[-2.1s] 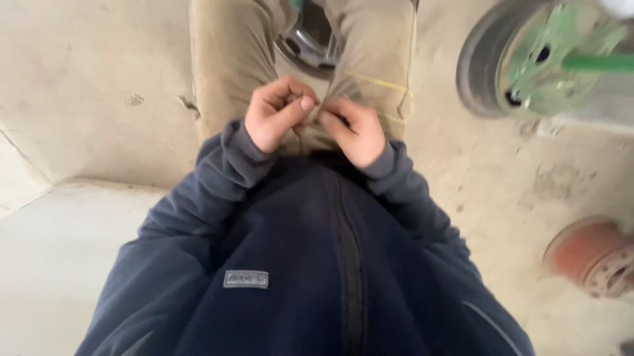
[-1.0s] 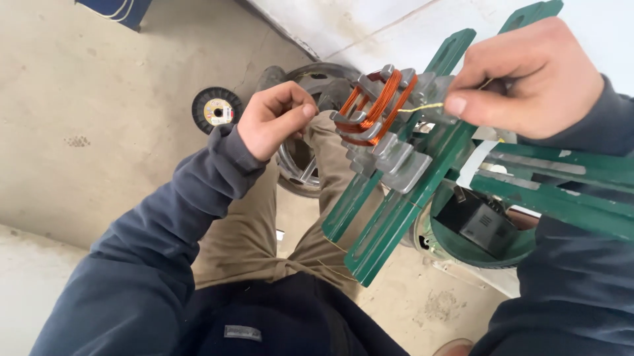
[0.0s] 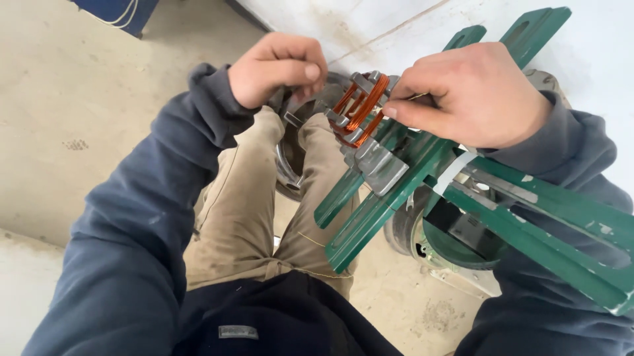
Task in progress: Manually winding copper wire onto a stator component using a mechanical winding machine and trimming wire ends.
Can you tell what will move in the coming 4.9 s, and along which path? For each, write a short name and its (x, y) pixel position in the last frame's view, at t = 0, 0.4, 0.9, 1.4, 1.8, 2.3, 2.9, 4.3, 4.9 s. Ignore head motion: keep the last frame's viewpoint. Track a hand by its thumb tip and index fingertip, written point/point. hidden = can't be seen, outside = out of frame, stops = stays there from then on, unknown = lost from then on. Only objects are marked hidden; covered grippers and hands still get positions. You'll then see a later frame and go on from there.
green rotating winding frame with copper coils: (432, 163) (432, 154) (424, 145) stops
short yellow tie string: (388, 109) (374, 101) (348, 100) (378, 90) (366, 91) (370, 92) (369, 92) (374, 94) (362, 77)
left hand: (319, 80)/(324, 91) (347, 100)/(353, 108) (319, 75)/(331, 88) (361, 98)/(354, 94) (333, 110)/(316, 107) (318, 61)/(318, 76) (335, 67)/(348, 73) (343, 88)/(357, 97) (348, 91)/(351, 89)
right hand: (397, 112)/(400, 100) (385, 107)/(381, 90) (395, 94)/(399, 81) (372, 115)/(357, 77) (402, 80)/(408, 73) (390, 84)/(396, 75) (389, 85)/(393, 75) (385, 101)/(383, 89) (383, 62)/(384, 36)

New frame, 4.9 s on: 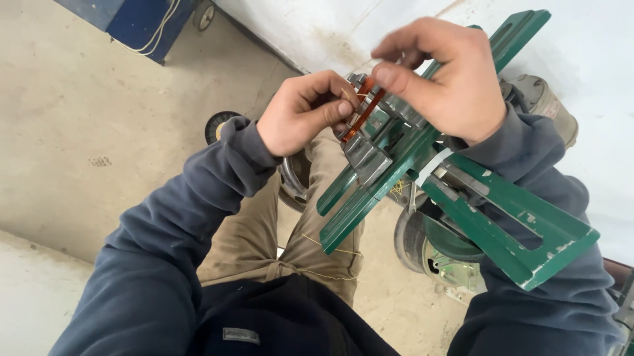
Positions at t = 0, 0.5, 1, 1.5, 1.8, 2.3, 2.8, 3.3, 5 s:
short yellow tie string: (361, 95) (351, 90) (351, 93) (359, 92) (356, 100) (368, 103) (359, 104) (353, 101) (359, 108)
left hand: (347, 108)/(351, 106) (345, 91)/(352, 87) (341, 93)/(335, 86) (340, 105)/(347, 99) (327, 93)/(321, 88) (354, 93)/(354, 73) (357, 108)/(358, 95) (349, 106)/(349, 98) (325, 128)/(334, 129)
right hand: (378, 80)/(378, 57) (367, 94)/(376, 84) (365, 109)/(366, 95) (370, 100)/(373, 86) (394, 120)/(396, 108) (387, 114)/(393, 101) (369, 110)/(374, 94) (367, 116)/(369, 102) (384, 82)/(392, 77)

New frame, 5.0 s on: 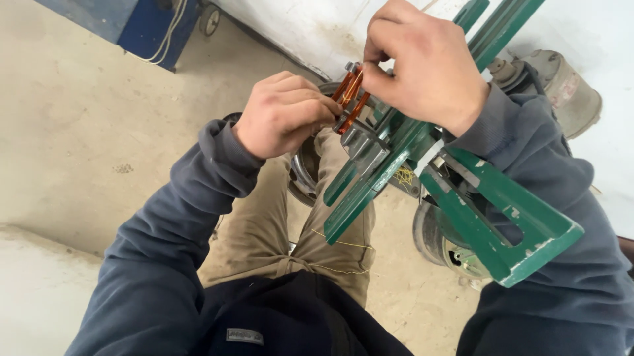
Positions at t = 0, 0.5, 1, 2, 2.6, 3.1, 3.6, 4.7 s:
green rotating winding frame with copper coils: (416, 140) (418, 140) (371, 161) (371, 161) (408, 103) (405, 98) (399, 107) (385, 142)
short yellow tie string: (350, 96) (348, 98) hidden hidden hidden hidden hidden (317, 95)
short yellow tie string: (341, 271) (341, 271) (341, 271) (364, 258) hidden hidden hidden (330, 119)
left hand: (318, 120)/(326, 120) (323, 125)/(326, 120) (298, 190)/(300, 186) (355, 264)/(355, 256) unknown

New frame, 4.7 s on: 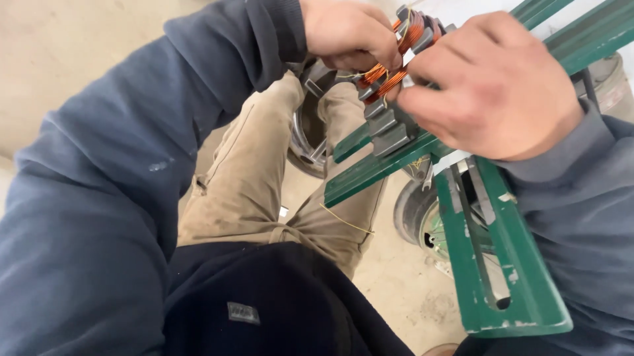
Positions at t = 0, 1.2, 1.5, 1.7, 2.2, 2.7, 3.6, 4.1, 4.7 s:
short yellow tie string: (386, 97) hidden hidden (372, 28) (387, 83) (414, 89) (409, 83) (386, 103) (394, 100)
left hand: (389, 64)/(376, 90) (411, 31)/(358, 60) (409, 31)/(352, 58) (402, 45)/(385, 78) (343, 106)/(337, 93) (353, 112)/(360, 93) (360, 107)/(360, 108) (377, 117)/(371, 114) (393, 109)/(401, 96)
right hand: (417, 101)/(409, 94) (390, 97)/(388, 98) (388, 91)/(392, 87) (394, 101)/(394, 90) (436, 105)/(433, 93) (439, 121)/(434, 111) (431, 115)/(430, 106) (428, 114)/(429, 107) (420, 120)/(412, 108)

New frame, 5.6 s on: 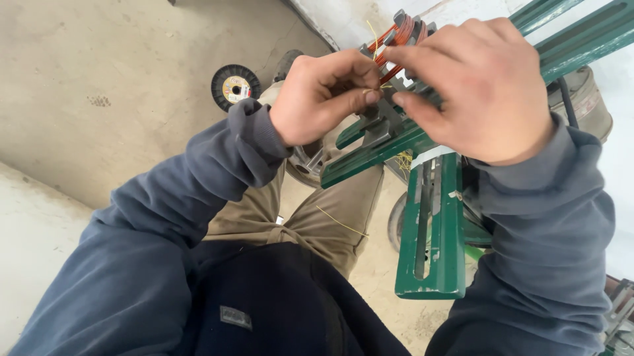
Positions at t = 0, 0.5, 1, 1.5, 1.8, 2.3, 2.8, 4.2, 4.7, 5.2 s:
short yellow tie string: (385, 87) (384, 86) (381, 82) (389, 88) (395, 84) (401, 95) hidden (380, 88) (390, 87) (386, 85)
left hand: (371, 95)/(372, 87) (376, 94)/(370, 85) (355, 85)/(368, 84) (358, 86)/(373, 95) (356, 116)/(373, 117) (378, 101)/(381, 90) (385, 109)/(387, 95) (367, 87)/(371, 77) (363, 89)/(381, 93) (365, 84)/(380, 90)
right hand: (405, 97)/(394, 57) (397, 101)/(399, 91) (409, 84)/(399, 63) (409, 94)/(419, 89) (432, 65)/(440, 63) (420, 108)/(430, 100) (404, 106)/(407, 103) (397, 97)/(411, 86) (405, 91)/(406, 76) (403, 90)/(408, 82)

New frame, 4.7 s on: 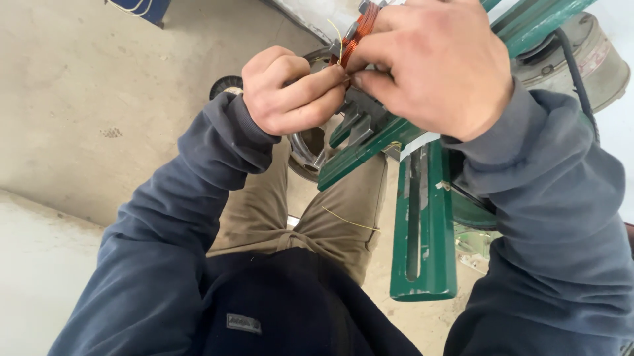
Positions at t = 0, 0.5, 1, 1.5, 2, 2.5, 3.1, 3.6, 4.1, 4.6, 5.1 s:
green rotating winding frame with copper coils: (420, 127) (420, 127) (420, 127) (420, 127) (420, 127) (420, 127) (420, 127) (427, 79) (406, 257) stops
short yellow tie string: (348, 79) (342, 78) (343, 80) (348, 81) (348, 82) (352, 77) (361, 73) hidden hidden hidden hidden
short yellow tie string: (351, 222) (351, 222) (351, 222) (351, 222) (351, 222) (351, 222) (351, 222) (351, 222) (351, 222) (351, 222) (338, 232)
left hand: (325, 86)/(340, 87) (326, 80)/(337, 84) (325, 84)/(337, 85) (325, 88)/(338, 85) (324, 92)/(337, 85) (321, 121)/(340, 111) (334, 114)/(339, 108) (342, 154)/(343, 136) (299, 179)/(310, 175) (279, 211)/(285, 211) (308, 238)/(311, 237)
right hand: (363, 81)/(361, 65) (358, 81)/(363, 71) (353, 86)/(358, 70) (363, 80)/(370, 77) (365, 90)/(362, 72) (395, 52)/(398, 46) (402, 46)/(410, 43) (530, 248)/(532, 242) (411, 246)/(412, 242) (364, 244)/(372, 228) (358, 229)/(362, 228)

